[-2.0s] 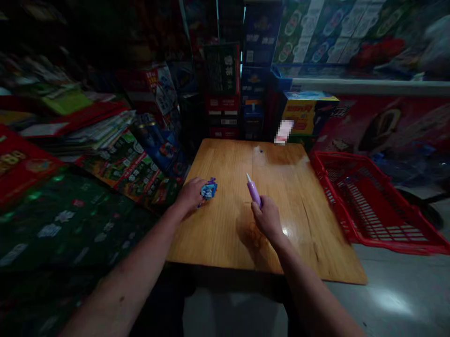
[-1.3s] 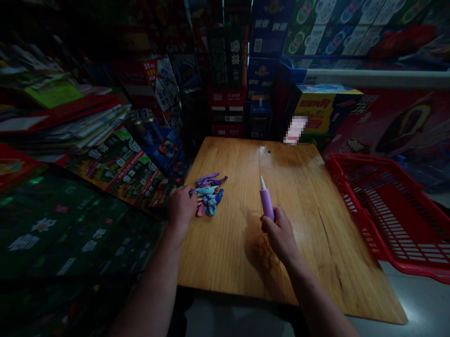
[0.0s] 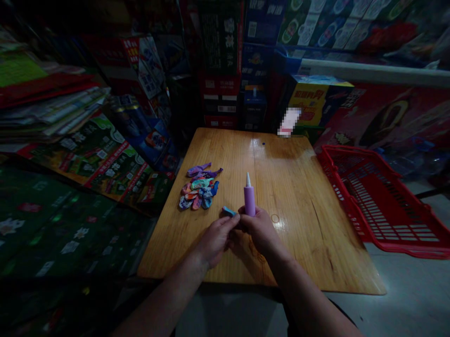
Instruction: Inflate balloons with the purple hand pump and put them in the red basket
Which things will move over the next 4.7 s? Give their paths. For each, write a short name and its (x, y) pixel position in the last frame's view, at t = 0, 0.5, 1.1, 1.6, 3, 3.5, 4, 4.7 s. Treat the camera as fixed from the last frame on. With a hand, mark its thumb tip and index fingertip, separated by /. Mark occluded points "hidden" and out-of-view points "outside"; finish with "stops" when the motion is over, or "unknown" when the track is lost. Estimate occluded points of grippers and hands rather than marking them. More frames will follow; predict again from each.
purple hand pump: (250, 202) (254, 201) (240, 209) (238, 214) (237, 211) (239, 209) (238, 213) (233, 206)
light blue balloon: (230, 213) (229, 202) (205, 190) (208, 193) (209, 189) (209, 192) (210, 192) (203, 193)
left hand: (238, 216)/(244, 224) (234, 206)/(236, 207) (207, 190)/(204, 185) (210, 190)/(207, 187) (218, 198)/(216, 193) (218, 199)/(218, 194) (222, 204)/(221, 198) (213, 197)/(215, 191)
right hand: (239, 218)/(240, 214) (241, 213)/(244, 212) (247, 220)/(245, 214) (246, 224)/(245, 219) (243, 221)/(242, 215) (247, 222)/(246, 210) (245, 221)/(241, 214) (250, 215)/(247, 208)

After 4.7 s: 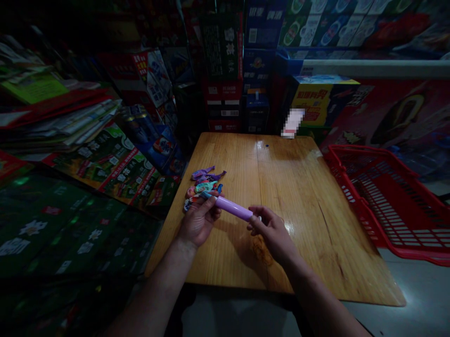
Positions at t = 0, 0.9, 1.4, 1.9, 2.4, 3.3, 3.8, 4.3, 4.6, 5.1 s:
purple hand pump: (234, 209) (230, 200) (233, 203) (235, 204) (234, 204) (229, 201) (233, 203) (234, 205) (235, 208) (230, 202)
light blue balloon: (205, 196) (196, 192) (186, 195) (193, 190) (191, 191) (182, 188) (187, 198) (186, 196) (187, 198) (181, 195)
left hand: (215, 200)/(217, 194) (205, 193)/(208, 188) (210, 198)/(211, 190) (216, 201)/(216, 192) (214, 202)/(216, 194) (203, 196)/(208, 189) (210, 199)/(211, 193) (211, 199)/(212, 192) (212, 201)/(214, 193) (208, 199)/(210, 191)
right hand: (251, 217)/(249, 210) (270, 207)/(265, 205) (269, 208)/(266, 204) (263, 211)/(259, 207) (260, 211)/(256, 207) (269, 207)/(267, 202) (266, 208)/(264, 204) (265, 210)/(263, 206) (264, 211)/(262, 209) (270, 209)/(267, 206)

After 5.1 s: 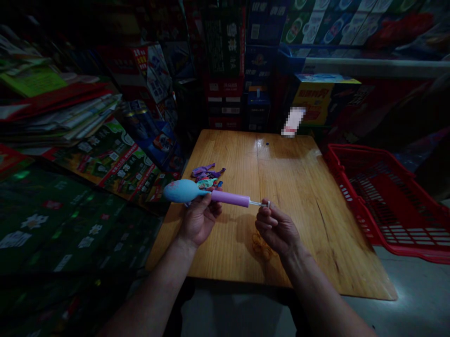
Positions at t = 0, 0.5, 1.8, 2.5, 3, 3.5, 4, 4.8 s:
purple hand pump: (231, 198) (226, 196) (232, 203) (233, 202) (235, 202) (235, 202) (233, 203) (228, 247)
light blue balloon: (182, 191) (180, 184) (184, 195) (185, 194) (184, 195) (187, 193) (187, 192) (160, 251)
left hand: (209, 195)/(210, 188) (204, 192)/(207, 186) (213, 199)/(215, 191) (212, 197)/(215, 190) (215, 199)/(217, 191) (216, 199)/(218, 192) (215, 198)/(217, 192) (200, 248)/(203, 235)
right hand: (269, 206)/(267, 203) (269, 206)/(266, 202) (260, 210)/(257, 206) (262, 208)/(259, 204) (260, 208)/(258, 205) (259, 208)/(257, 206) (261, 208)/(257, 205) (265, 251)/(254, 240)

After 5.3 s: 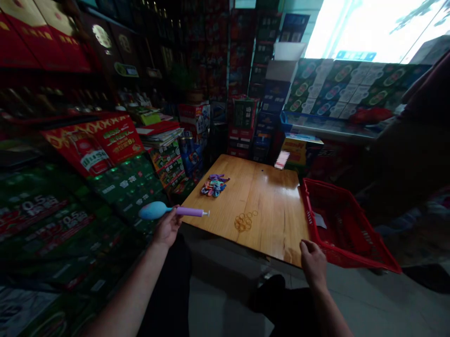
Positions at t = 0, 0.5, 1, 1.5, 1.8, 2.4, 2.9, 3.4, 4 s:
purple hand pump: (190, 212) (199, 204) (219, 192) (217, 193) (225, 198) stops
light blue balloon: (154, 211) (165, 197) (195, 186) (193, 192) (200, 192) (197, 192) (200, 190) stops
left hand: (177, 210)/(178, 206) (185, 200)/(187, 197) (208, 188)/(210, 186) (207, 191)/(208, 189) (213, 194)/(215, 192) stops
right hand: (300, 242)/(301, 242) (250, 234)/(250, 233) (233, 194)/(231, 193) (241, 199)/(241, 197) (237, 203)/(237, 200) (235, 202)/(236, 199) (241, 201)/(240, 199) (236, 202)/(235, 200) (237, 200)/(236, 199)

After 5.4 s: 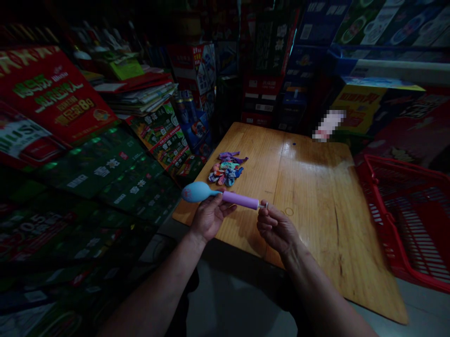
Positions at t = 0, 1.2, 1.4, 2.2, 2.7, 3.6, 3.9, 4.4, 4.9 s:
purple hand pump: (240, 200) (235, 195) (241, 201) (227, 191) (227, 191) (239, 199) stops
light blue balloon: (197, 192) (190, 190) (195, 191) (181, 186) (181, 186) (192, 188) stops
left hand: (222, 195)/(225, 190) (216, 192)/(218, 186) (220, 195)/(222, 189) (212, 190)/(213, 184) (211, 190)/(212, 184) (219, 195)/(221, 189) stops
right hand: (266, 207)/(264, 203) (277, 203)/(275, 198) (269, 206)/(267, 202) (277, 201)/(276, 197) (276, 201)/(275, 197) (266, 206)/(264, 201) (267, 205)/(265, 201) (267, 204)/(266, 200) (263, 205)/(262, 202)

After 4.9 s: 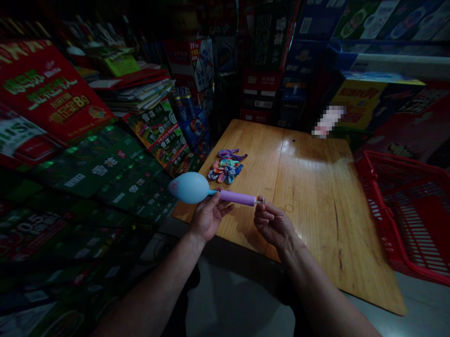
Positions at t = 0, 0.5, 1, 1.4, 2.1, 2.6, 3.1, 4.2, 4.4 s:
purple hand pump: (238, 198) (235, 197) (235, 196) (236, 197) (227, 190) (223, 188) (222, 189) (235, 197) (226, 190)
light blue balloon: (190, 188) (186, 187) (189, 183) (186, 185) (177, 183) (171, 181) (173, 180) (183, 187) (174, 181)
left hand: (217, 193)/(219, 187) (217, 193)/(219, 187) (217, 193)/(219, 187) (218, 194)/(220, 188) (209, 188)/(211, 182) (207, 188)/(208, 181) (206, 187)/(208, 181) (217, 194)/(219, 187) (208, 188)/(209, 182)
right hand: (264, 202)/(262, 198) (261, 203)/(259, 200) (262, 202)/(260, 198) (261, 202)/(259, 198) (270, 198)/(269, 193) (270, 198)/(270, 193) (272, 198)/(271, 193) (261, 203)/(259, 198) (272, 198)/(270, 193)

